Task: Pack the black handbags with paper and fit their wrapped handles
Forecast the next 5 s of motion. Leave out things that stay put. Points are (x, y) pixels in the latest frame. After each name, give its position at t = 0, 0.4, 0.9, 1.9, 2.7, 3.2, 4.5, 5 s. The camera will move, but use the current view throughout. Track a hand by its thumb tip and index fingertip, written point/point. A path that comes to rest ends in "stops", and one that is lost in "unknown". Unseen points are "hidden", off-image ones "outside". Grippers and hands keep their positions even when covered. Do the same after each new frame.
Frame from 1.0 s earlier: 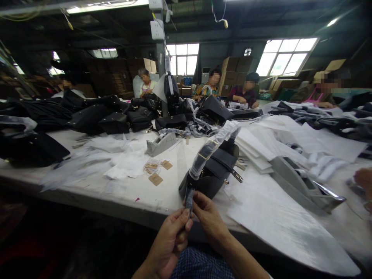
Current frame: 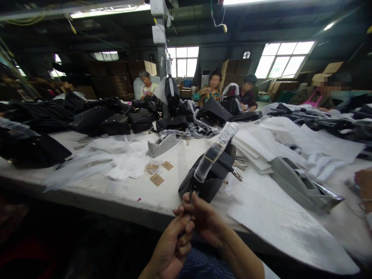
black handbag with wrapped handle: (209, 170) (206, 171) (211, 172) (206, 175) (208, 173) (207, 176) (207, 179) (205, 180)
clear plastic strap sleeve: hidden hidden hidden hidden (106, 180) (177, 233) (171, 259) (172, 259)
left hand: (188, 214)/(189, 218) (189, 207)/(191, 221) (179, 205)/(183, 199) (187, 204)/(191, 197) (120, 182)/(114, 175) (178, 220)/(173, 207) (180, 247)/(174, 246) (181, 252)/(177, 249)
right hand: (195, 190)/(185, 200) (224, 174)/(213, 172) (216, 84)/(210, 106) (198, 210)/(197, 214) (197, 210)/(200, 225) (189, 227)/(187, 222) (194, 218)/(187, 224) (191, 216)/(184, 216)

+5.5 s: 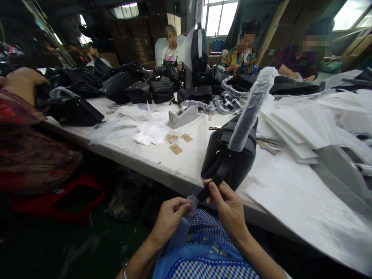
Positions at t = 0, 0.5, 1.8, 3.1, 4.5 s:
black handbag with wrapped handle: (231, 155) (230, 155) (230, 156) (230, 149) (233, 148)
clear plastic strap sleeve: (184, 222) (189, 214) (192, 222) (212, 184) (212, 178)
left hand: (193, 204)/(194, 209) (197, 211)/(194, 210) (200, 206)/(201, 202) (214, 175)/(215, 175) (199, 188)/(207, 181)
right hand: (210, 184)/(203, 183) (210, 184)/(203, 182) (207, 186)/(200, 185) (218, 168)/(217, 179) (219, 167)/(217, 182)

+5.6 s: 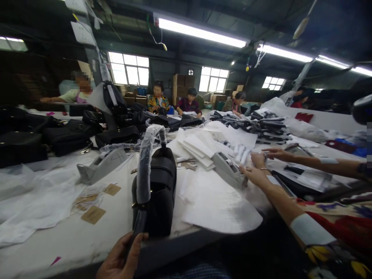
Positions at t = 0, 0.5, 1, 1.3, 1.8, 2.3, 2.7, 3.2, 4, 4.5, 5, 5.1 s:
black handbag with wrapped handle: hidden hidden (155, 190) (156, 188) (152, 190) (152, 191) (151, 192) (152, 192) (154, 192) (157, 185) (147, 195) (142, 196)
clear plastic strap sleeve: hidden hidden (137, 226) (139, 227) (139, 233) (141, 242) (143, 241) (146, 239) (147, 242) (145, 238) (206, 204) (208, 196)

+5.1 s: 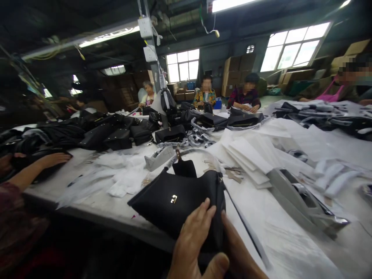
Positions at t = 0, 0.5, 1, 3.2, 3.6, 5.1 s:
black handbag with wrapped handle: (180, 205) (186, 203) (186, 201) (189, 200) stops
clear plastic strap sleeve: (251, 236) (140, 206) (144, 206) stops
white paper sheet: hidden hidden hidden (207, 139) (199, 129) (185, 196)
left hand: (219, 248)/(212, 209) (167, 216)/(170, 192) (172, 211)/(186, 204) unknown
right hand: (222, 210)/(205, 206) (217, 225)/(214, 201) (202, 213)/(188, 200) (210, 135)/(212, 132) (205, 144)/(199, 137) (197, 217)/(184, 202)

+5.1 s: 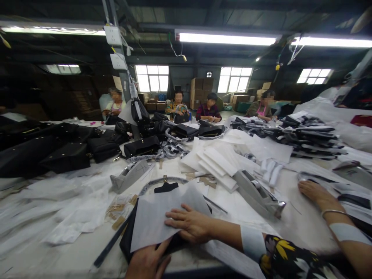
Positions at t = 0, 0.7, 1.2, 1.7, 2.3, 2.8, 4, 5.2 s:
white paper sheet: (166, 215) (171, 205) (168, 206) (165, 202) (161, 205) (158, 205) (164, 184) (164, 187)
left hand: (162, 255)/(171, 236) (164, 231)/(169, 214) (158, 234)/(164, 219) (153, 238)/(172, 220) (153, 243)/(171, 223) (153, 244)/(171, 224) unknown
right hand: (180, 236)/(165, 223) (180, 239)/(165, 224) (174, 225)/(167, 211) (178, 227)/(170, 212) (180, 225)/(170, 220) (180, 226)/(170, 223) (182, 209)/(173, 198) (178, 202)/(180, 203)

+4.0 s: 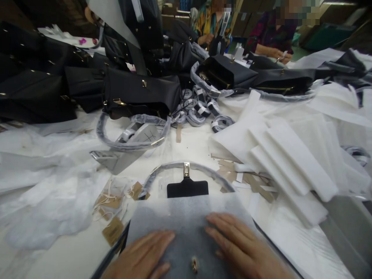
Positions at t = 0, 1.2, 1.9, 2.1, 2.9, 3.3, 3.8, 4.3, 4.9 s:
black handbag with wrapped handle: (192, 240) (192, 240) (192, 240) (192, 240) (191, 278) (190, 275) outside outside (192, 278)
white paper sheet: (191, 236) (192, 240) (196, 256) (195, 275) outside outside hidden hidden hidden
white foam strip: (302, 159) (302, 159) (302, 159) (302, 159) (302, 159) (302, 159) (302, 159) (302, 159) (312, 163)
right hand: (217, 254)/(202, 230) (206, 220)/(208, 220) (205, 222)/(207, 215) (205, 222)/(207, 215) outside/(185, 275) outside outside/(191, 278) (205, 267)/(202, 256) (316, 174)/(324, 152)

